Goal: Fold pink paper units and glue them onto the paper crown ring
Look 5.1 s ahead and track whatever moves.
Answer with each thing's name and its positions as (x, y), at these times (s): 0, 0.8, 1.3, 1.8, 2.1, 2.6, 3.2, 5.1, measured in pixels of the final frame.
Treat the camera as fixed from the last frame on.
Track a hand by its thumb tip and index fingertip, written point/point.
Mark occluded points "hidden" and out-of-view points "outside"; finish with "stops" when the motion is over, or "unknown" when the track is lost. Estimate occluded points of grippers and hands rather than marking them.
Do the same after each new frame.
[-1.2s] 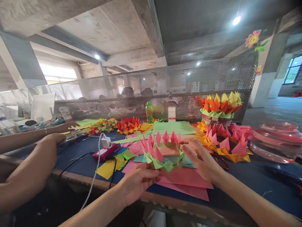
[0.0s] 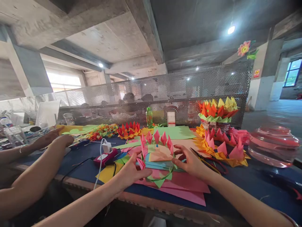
pink and green paper crown ring: (157, 159) (171, 148) stops
small pink paper sheet: (133, 152) (133, 152) (133, 152) (138, 151) (139, 150) (136, 124) (177, 159) hidden
left hand: (153, 171)/(147, 153) (162, 147)/(162, 146) (149, 133)/(148, 131) (142, 152)/(141, 149) (142, 152)/(141, 148) (144, 131)/(142, 126) (178, 167)/(185, 161) unknown
right hand: (172, 157)/(171, 150) (185, 146)/(184, 142) (187, 144)/(188, 141) (184, 148)/(187, 155) (183, 148)/(187, 155) (182, 148)/(183, 147) (178, 152)/(176, 155) unknown

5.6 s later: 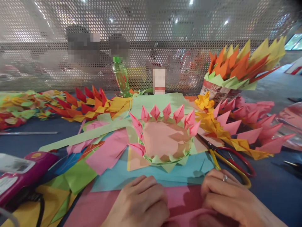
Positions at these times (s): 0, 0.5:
right hand: (199, 215)/(214, 222) (193, 204)/(210, 212)

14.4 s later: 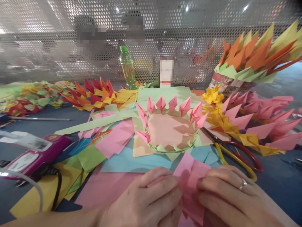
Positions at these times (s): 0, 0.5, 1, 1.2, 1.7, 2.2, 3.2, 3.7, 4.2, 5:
left hand: (181, 199)/(185, 205) (178, 208)/(186, 210) (173, 212)/(183, 215) (175, 223)/(184, 215) (177, 205)/(185, 207) (178, 206)/(182, 212) (182, 218)/(185, 219) (181, 216)/outside (180, 214)/(179, 225) (177, 211)/outside
right hand: (212, 196)/(197, 198) (192, 196)/(199, 203) (193, 185)/(199, 199) (191, 184)/(198, 198) (193, 187)/(199, 199) (194, 186)/(194, 191) (189, 194)/(191, 189) (203, 189)/(189, 186) (206, 191)/(190, 190) (205, 194)/(187, 192)

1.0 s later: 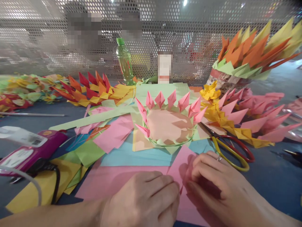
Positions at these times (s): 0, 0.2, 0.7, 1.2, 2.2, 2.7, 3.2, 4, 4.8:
left hand: (174, 199)/(182, 202) (176, 209)/(183, 203) (177, 194)/(183, 196) (177, 195)/(181, 200) (182, 205)/(184, 206) (180, 203)/(176, 217) (179, 202)/(178, 211) (177, 199)/(174, 218) (182, 196)/(186, 180)
right hand: (191, 176)/(197, 188) (190, 175)/(196, 187) (191, 177)/(197, 188) (192, 177)/(192, 181) (187, 185)/(189, 180) (200, 179)/(188, 176) (203, 181)/(188, 180) (202, 184)/(186, 182) (200, 183)/(188, 185)

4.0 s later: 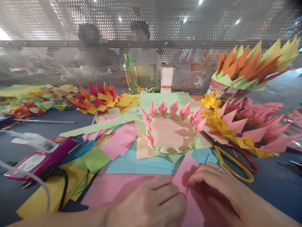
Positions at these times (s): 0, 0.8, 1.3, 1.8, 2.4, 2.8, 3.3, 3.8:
small pink paper sheet: (189, 187) (189, 185) (187, 186) (182, 185) (183, 184) (183, 186) (185, 188) (186, 188)
left hand: (181, 209)/outside (186, 204)/(190, 190) unknown
right hand: (206, 194)/(190, 192) (204, 194)/(192, 195) (207, 195)/(195, 202) (209, 200)/(200, 205) (214, 211)/(198, 214) (195, 215)/(188, 218) outside/(192, 223) outside

